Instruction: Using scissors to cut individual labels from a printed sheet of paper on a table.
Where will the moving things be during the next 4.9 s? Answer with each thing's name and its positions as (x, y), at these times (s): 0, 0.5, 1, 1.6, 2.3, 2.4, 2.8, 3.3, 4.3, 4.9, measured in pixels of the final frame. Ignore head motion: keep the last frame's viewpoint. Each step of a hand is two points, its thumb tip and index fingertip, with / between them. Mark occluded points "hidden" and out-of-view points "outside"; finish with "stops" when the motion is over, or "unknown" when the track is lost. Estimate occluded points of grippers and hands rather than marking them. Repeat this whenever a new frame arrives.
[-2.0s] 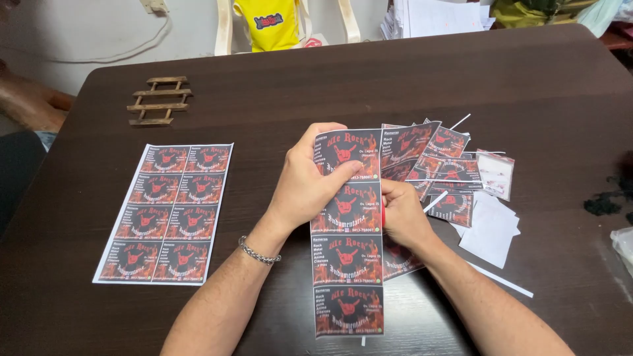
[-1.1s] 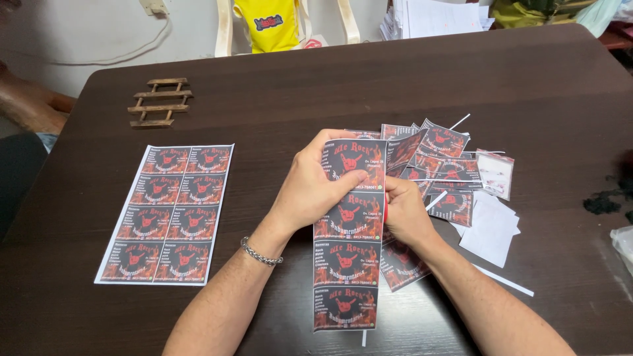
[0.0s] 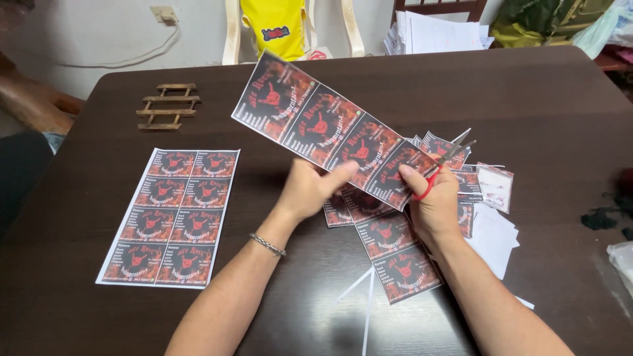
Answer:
red-handled scissors: (438, 166) (370, 203) (378, 199) (379, 198) (383, 199) (388, 195) (402, 187) (405, 191) (407, 195) (410, 199)
first strip of red and black labels: (331, 131) (298, 119) (330, 141) (331, 143) (336, 140) (347, 131) (361, 125) (363, 132) (367, 137) (367, 144)
left hand: (358, 166)/(353, 154) (334, 146)/(335, 150) (361, 164)/(363, 172) (362, 167)/(362, 173) (363, 169)/(355, 165) (346, 155)/(331, 144) (327, 143)/(320, 143) (327, 145)/(324, 156) (332, 149)/(328, 159) (334, 156)/(331, 166)
right hand: (393, 165)/(408, 158) (346, 225)/(344, 206) (352, 211)/(350, 201) (352, 207)/(353, 203) (357, 202)/(362, 208) (362, 198)/(367, 204) (373, 187)/(377, 193) (377, 185)/(382, 193) (381, 183)/(384, 192) (386, 184)/(389, 188)

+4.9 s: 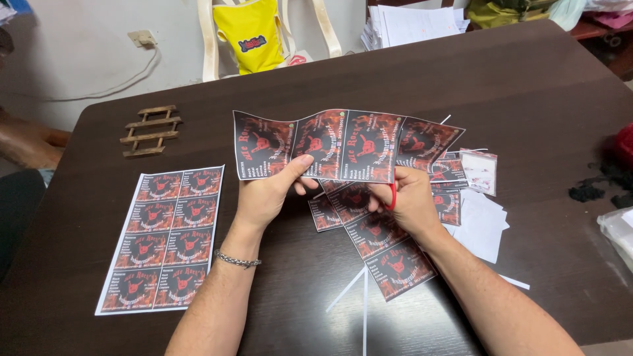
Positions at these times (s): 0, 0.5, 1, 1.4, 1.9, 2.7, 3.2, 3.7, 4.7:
red-handled scissors: (393, 195) (397, 193) (397, 193) (395, 168) (363, 198) (365, 196) (365, 196) (370, 193) (370, 200)
first strip of red and black labels: (342, 146) (340, 149) (332, 151) (307, 134) (334, 141) (332, 141) (331, 140) (341, 133) (340, 148)
single red and black label: hidden hidden (433, 137) (447, 160) stops
left hand: (311, 162)/(310, 172) (315, 164)/(312, 173) (315, 165)/(313, 173) (303, 153)/(303, 161) (339, 164)/(334, 171) (335, 165)/(332, 169) (335, 164)/(333, 170) (305, 152)/(290, 141) (316, 166)/(306, 172)
right hand: (367, 183)/(371, 186) (368, 182)/(374, 183) (370, 185)/(376, 181) (369, 171)/(373, 179) (339, 213)/(344, 213) (340, 208)/(345, 211) (340, 208)/(347, 213) (345, 200)/(353, 206) (346, 202)/(352, 208)

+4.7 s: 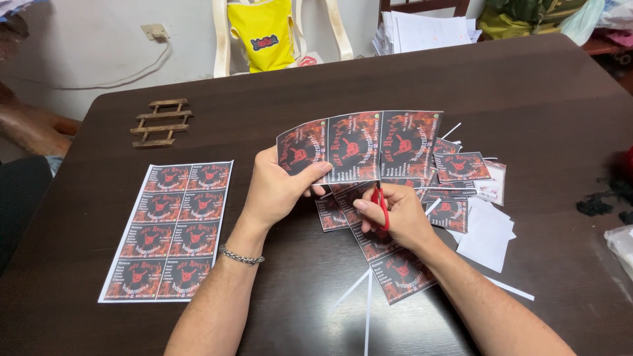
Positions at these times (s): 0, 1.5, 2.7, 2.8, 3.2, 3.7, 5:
red-handled scissors: (380, 202) (391, 207) (393, 209) (394, 210) (369, 199) (361, 210) (362, 212)
first strip of red and black labels: (354, 148) (362, 161) (349, 170) (351, 170) (321, 133) (350, 149) (352, 151)
single red and black label: hidden hidden (421, 170) (422, 171) (417, 205) stops
left hand: (329, 165)/(319, 170) (340, 176)/(331, 178) (348, 185)/(337, 183) (349, 185)/(338, 183) (322, 151)/(313, 156) (346, 165)/(330, 149) (350, 166)/(334, 152)
right hand: (355, 203)/(361, 209) (364, 198)/(368, 205) (370, 203)/(373, 212) (373, 207)/(374, 212) (347, 213)/(350, 216) (341, 227)/(343, 227) (339, 223)/(347, 228)

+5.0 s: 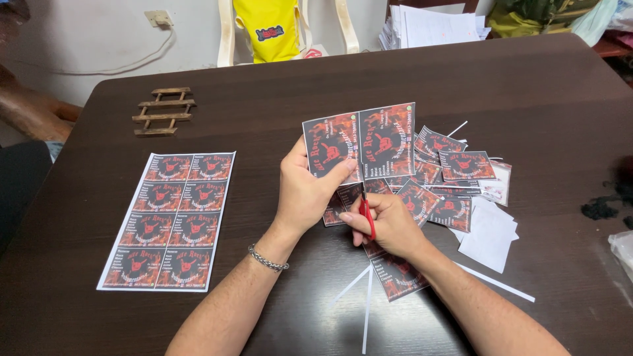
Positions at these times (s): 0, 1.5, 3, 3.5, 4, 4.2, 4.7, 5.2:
red-handled scissors: (365, 208) (370, 219) (377, 220) (379, 204) (394, 211) (464, 175) (461, 287) (462, 287)
first strip of red and black labels: (358, 145) (349, 170) (351, 182) (353, 184) (321, 155) (333, 158) (386, 157) (386, 157)
second strip of red and black labels: (384, 255) (384, 255) (384, 255) (384, 255) (384, 255) (384, 255) (384, 255) (382, 232)
single red and black label: hidden hidden (400, 167) (398, 156) (421, 169) stops
left hand: (355, 160)/(339, 146) (353, 165)/(349, 176) (364, 178)/(357, 188) (369, 179)/(362, 189) (339, 142)/(333, 163) (333, 149)/(334, 171) (350, 191)/(330, 149) (349, 199)/(336, 174)
right hand: (341, 218)/(350, 223) (344, 219)/(351, 228) (352, 213)/(356, 216) (351, 209)/(360, 210) (358, 226)/(369, 218) (413, 189)/(417, 188) (428, 299)/(433, 304) (433, 291)/(442, 305)

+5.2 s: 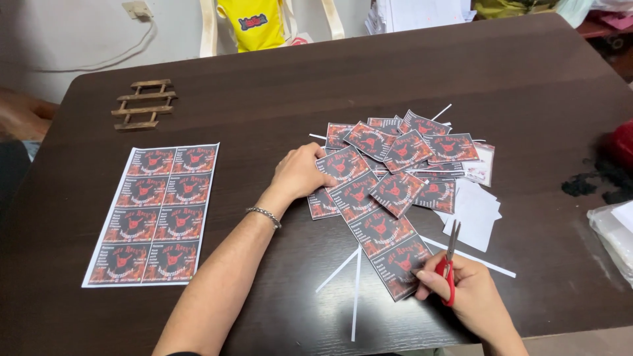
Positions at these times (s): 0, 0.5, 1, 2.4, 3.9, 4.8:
red-handled scissors: (448, 265) (461, 223) (407, 181) (329, 215) (343, 212) (347, 217)
second strip of red and black labels: (368, 215) (308, 152) (255, 210) (247, 173) (275, 169) (281, 175)
left hand: (336, 185)/(323, 160) (241, 133)/(238, 135) (287, 234)/(279, 202) (301, 184)/(300, 174) (288, 185)/(291, 199) (291, 192)/(295, 204)
right hand: (420, 271)/(428, 284) (416, 236)/(439, 201) (368, 202)/(388, 169) (311, 236)/(309, 219) (317, 217)/(321, 219) (319, 215)/(325, 222)

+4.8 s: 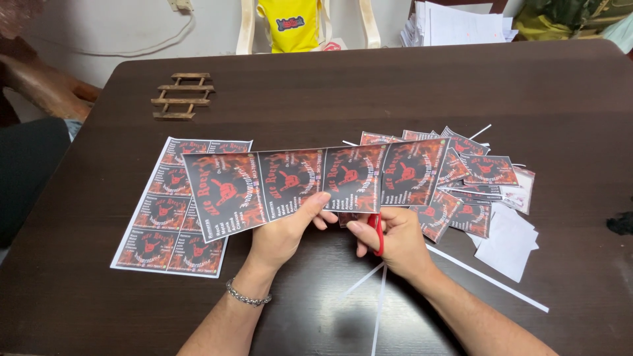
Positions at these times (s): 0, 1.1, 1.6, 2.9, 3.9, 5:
red-handled scissors: (378, 229) (389, 234) (388, 233) (350, 235) (353, 235) (361, 225)
second strip of red and black labels: (322, 182) (330, 186) (327, 187) (276, 163) (314, 182) (324, 169)
single red and black label: hidden (420, 174) (421, 175) (441, 174) stops
left hand: (325, 199)/(327, 211) (337, 208)/(336, 219) (338, 209)/(337, 218) (308, 175)/(320, 181) (346, 206)/(346, 204) (292, 175)/(278, 169)
right hand: (349, 224)/(355, 233) (357, 219)/(362, 219) (361, 219)/(362, 215) (327, 257)/(332, 250) (330, 250)/(335, 252) (338, 234)/(347, 240)

